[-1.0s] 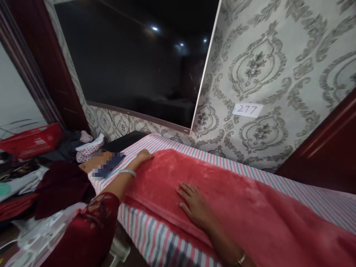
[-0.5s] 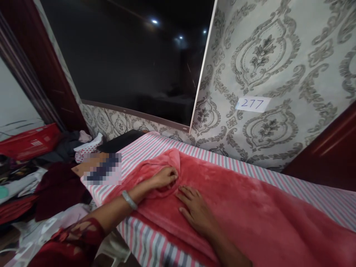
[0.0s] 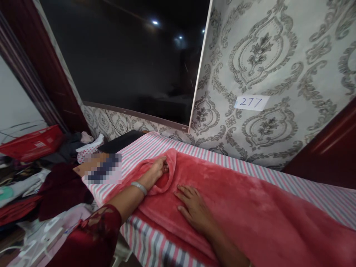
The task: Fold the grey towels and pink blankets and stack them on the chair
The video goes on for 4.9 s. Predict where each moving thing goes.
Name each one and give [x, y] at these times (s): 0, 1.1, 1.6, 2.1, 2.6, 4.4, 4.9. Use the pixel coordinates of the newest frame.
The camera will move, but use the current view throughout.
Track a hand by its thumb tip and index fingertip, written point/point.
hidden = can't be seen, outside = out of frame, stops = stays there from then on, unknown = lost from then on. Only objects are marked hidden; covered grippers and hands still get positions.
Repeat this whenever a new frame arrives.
pink fleece blanket: [248, 214] hidden [244, 212] [245, 217] [254, 233] [246, 225] [245, 223]
right hand: [179, 207]/[173, 193] [179, 207]/[174, 194] [179, 206]/[174, 193] [181, 212]/[176, 201] [195, 237]/[186, 233] [179, 227]/[174, 218] [183, 231]/[174, 221]

